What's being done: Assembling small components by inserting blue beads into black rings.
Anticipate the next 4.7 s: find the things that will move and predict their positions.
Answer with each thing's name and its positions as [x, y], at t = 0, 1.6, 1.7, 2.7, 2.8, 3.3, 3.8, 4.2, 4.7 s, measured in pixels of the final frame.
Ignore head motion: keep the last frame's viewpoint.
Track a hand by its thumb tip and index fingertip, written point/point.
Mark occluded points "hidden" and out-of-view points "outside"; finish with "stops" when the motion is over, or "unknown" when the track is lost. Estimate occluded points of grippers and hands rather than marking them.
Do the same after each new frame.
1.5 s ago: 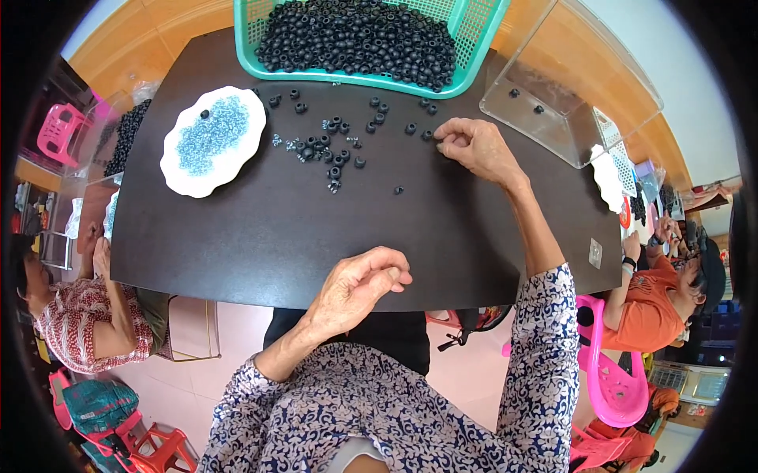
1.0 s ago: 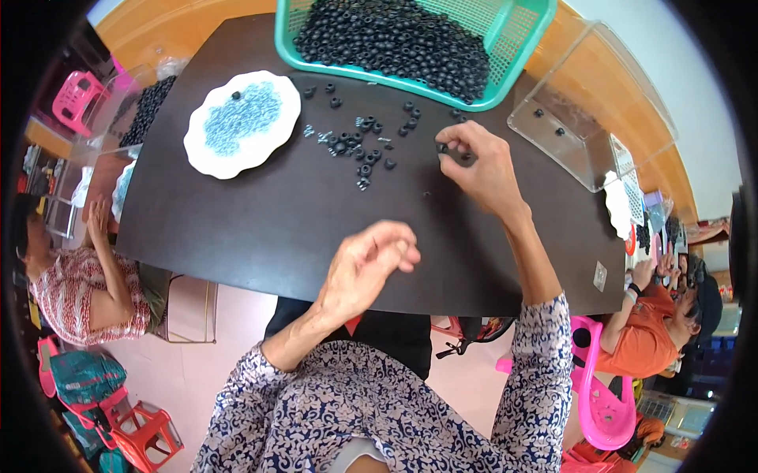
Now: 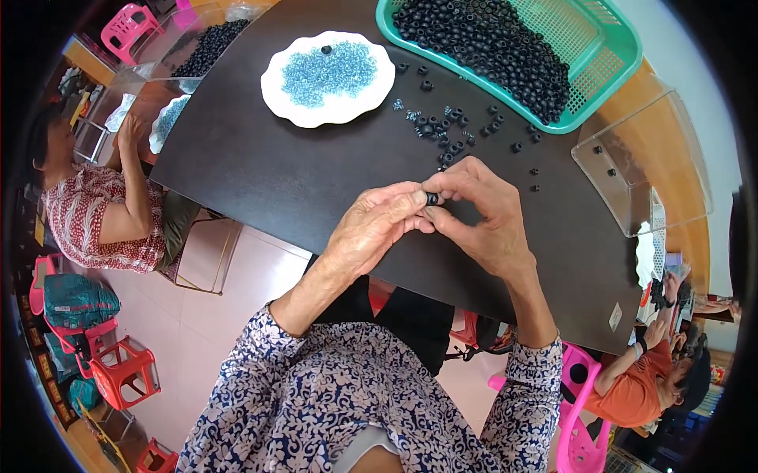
black round ring bead: [431, 199] [415, 213] [416, 213] [396, 188] [399, 181] [411, 192] [416, 202] [418, 203] [425, 210]
small bluish spring: [412, 116] hidden hidden [430, 136] [438, 162] [420, 193] [423, 203] hidden hidden
left hand: [419, 193]/[437, 197] [412, 220]/[421, 211] [411, 219]/[421, 210] [391, 187]/[405, 184] [389, 179]/[405, 176] [405, 194]/[416, 188] [411, 202]/[422, 200] [411, 201]/[425, 202] [418, 208]/[434, 206]
right hand: [440, 209]/[433, 187] [429, 103]/[424, 95] [430, 103]/[425, 95] [436, 136]/[434, 129] [441, 158]/[438, 151] [428, 200]/[427, 185] [428, 210]/[427, 194] [431, 207]/[430, 195] [441, 211]/[440, 206]

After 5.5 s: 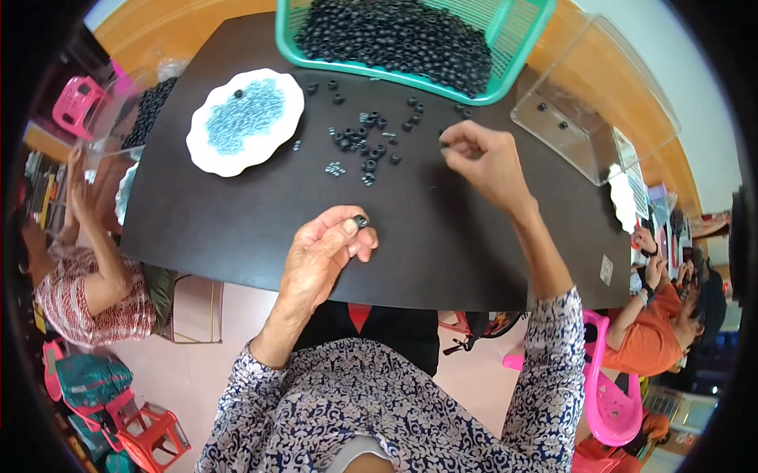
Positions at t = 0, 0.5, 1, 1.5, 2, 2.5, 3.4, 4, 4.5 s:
black round ring bead: [360, 221] [335, 201] [341, 202] [345, 205] [352, 216] [355, 220] [361, 229] [352, 211] [350, 208]
small black plunger: [444, 145] [362, 195] [354, 205] [357, 209] [364, 222] [363, 225] [368, 229] [363, 209] [361, 212]
left hand: [349, 220]/[366, 220] [325, 202]/[341, 193] [333, 206]/[347, 198] [340, 210]/[351, 201] [346, 219]/[359, 213] [350, 224]/[355, 219] [352, 230]/[365, 218] [344, 212]/[358, 210] [344, 212]/[356, 210]
right hand: [448, 154]/[446, 143] [368, 205]/[361, 187] [361, 213]/[355, 196] [362, 217]/[358, 203] [366, 230]/[365, 217] [365, 233]/[371, 224] [367, 243]/[354, 215] [365, 214]/[353, 196] [367, 215]/[366, 203]

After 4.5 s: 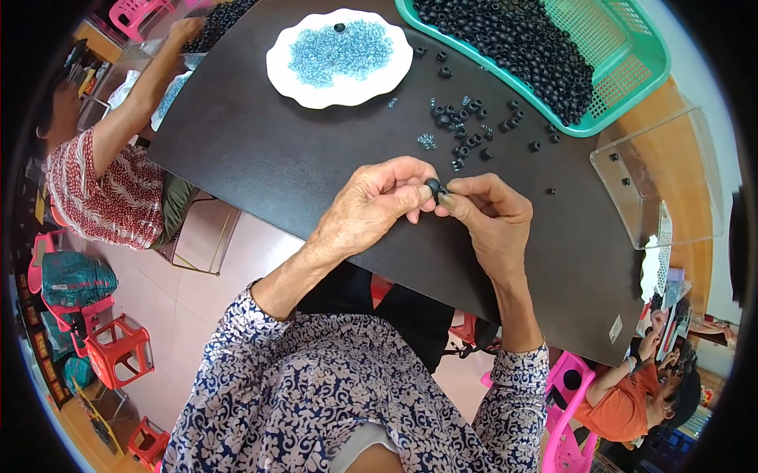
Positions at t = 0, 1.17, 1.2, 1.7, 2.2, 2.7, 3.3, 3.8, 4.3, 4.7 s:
black round ring bead: [432, 187] [439, 212] [438, 213] [435, 211] [436, 202] [437, 209] [437, 203] [443, 196] [609, 171] [611, 164]
left hand: [427, 189]/[437, 190] [433, 209]/[448, 209] [434, 210]/[448, 210] [432, 209]/[444, 214] [426, 190]/[441, 204] [425, 196]/[440, 207] [428, 194]/[443, 205] [432, 178]/[440, 193] [428, 201]/[431, 211] [423, 207]/[430, 212]
right hand: [447, 200]/[450, 187] [440, 230]/[438, 202] [439, 229]/[437, 203] [436, 223]/[439, 211] [434, 226]/[438, 197] [445, 218]/[436, 194] [440, 214]/[433, 195] [435, 211]/[435, 180] [606, 168]/[606, 164] [614, 162]/[607, 163]

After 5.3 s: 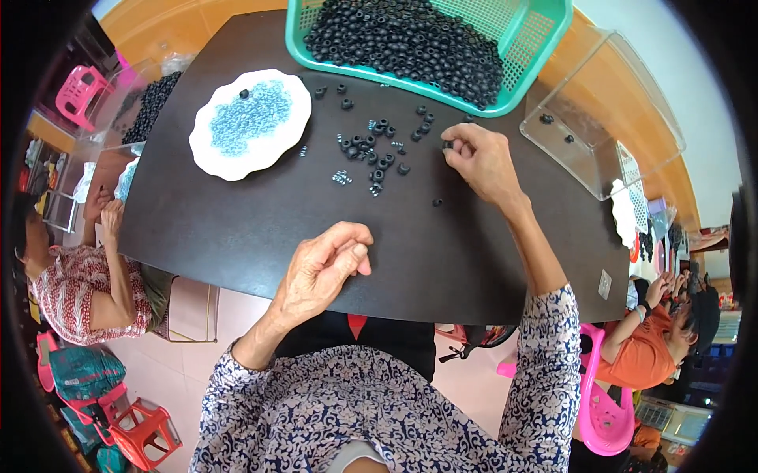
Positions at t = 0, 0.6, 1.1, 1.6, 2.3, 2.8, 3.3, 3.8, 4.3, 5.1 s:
black round ring bead: [448, 144] [348, 212] [349, 228] [311, 227] [300, 217] [339, 226] [348, 218] [361, 218] [360, 219] [362, 228]
small bluish spring: [303, 151] [303, 151] [303, 151] [303, 151] [317, 167] [355, 227] [357, 219] hidden hidden hidden
left hand: [359, 245]/[367, 243] [338, 209]/[363, 203] [343, 224]/[359, 219] [311, 227]/[327, 223] [299, 219]/[316, 213] [338, 226]/[351, 220] [339, 215]/[359, 210] [352, 219]/[371, 210] [352, 222]/[371, 212] [352, 228]/[368, 222]
right hand: [453, 150]/[450, 137] [368, 224]/[358, 194] [360, 237]/[351, 215] [338, 159]/[325, 151] [329, 170]/[328, 162] [364, 234]/[365, 225] [366, 222]/[360, 214] [373, 221]/[373, 215] [377, 226]/[375, 216] [499, 176]/[496, 165]

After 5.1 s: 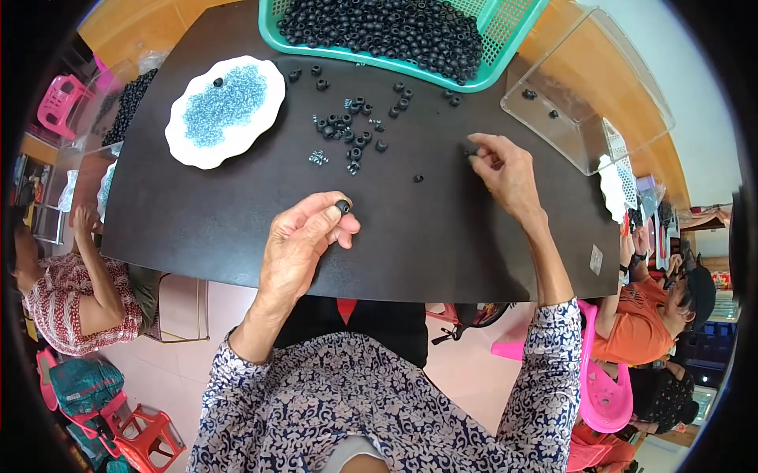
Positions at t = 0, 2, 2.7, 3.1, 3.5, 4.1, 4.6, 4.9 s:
black round ring bead: [342, 207] [339, 187] [331, 183] [335, 187] [337, 190] [338, 192] [341, 201] [341, 204]
small black plunger: [471, 151] [356, 188] [350, 177] [349, 189] [350, 194] [348, 200] [348, 207] [349, 210]
left hand: [332, 209]/[349, 202] [327, 190]/[348, 178] [312, 184]/[336, 173] [324, 191]/[341, 179] [327, 194]/[343, 180] [328, 195]/[342, 186] [331, 202]/[344, 199] [333, 205]/[344, 206]
right hand: [484, 151]/[480, 140] [362, 203]/[356, 184] [350, 193]/[348, 174] [352, 200]/[352, 184] [355, 202]/[359, 192] [356, 208]/[361, 200] [355, 213]/[360, 205] [356, 219]/[362, 212]

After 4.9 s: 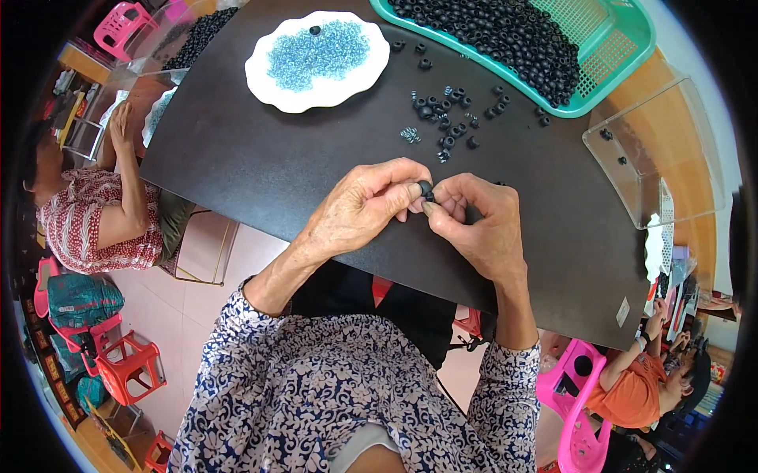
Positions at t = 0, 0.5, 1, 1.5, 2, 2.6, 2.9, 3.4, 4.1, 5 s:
black round ring bead: [424, 188] [426, 193] [428, 196] [429, 186] [416, 172] [419, 170] [421, 168] [424, 168] [424, 170] [426, 177]
small black plunger: [429, 196] [430, 202] [431, 204] [435, 192] [433, 181] [435, 177] [432, 179] [432, 176] [434, 175] [432, 184]
left hand: [417, 187]/[425, 190] [416, 192]/[426, 193] [416, 196]/[427, 195] [419, 183]/[430, 192] [407, 170]/[424, 176] unknown
right hand: [434, 207]/[443, 202] [437, 212]/[444, 208] [436, 216]/[449, 213] [433, 200]/[444, 194] [437, 187]/[436, 174] [438, 191]/[442, 170] [436, 192]/[440, 175] [437, 187]/[440, 171] [440, 183]/[442, 172] [434, 193]/[440, 184]

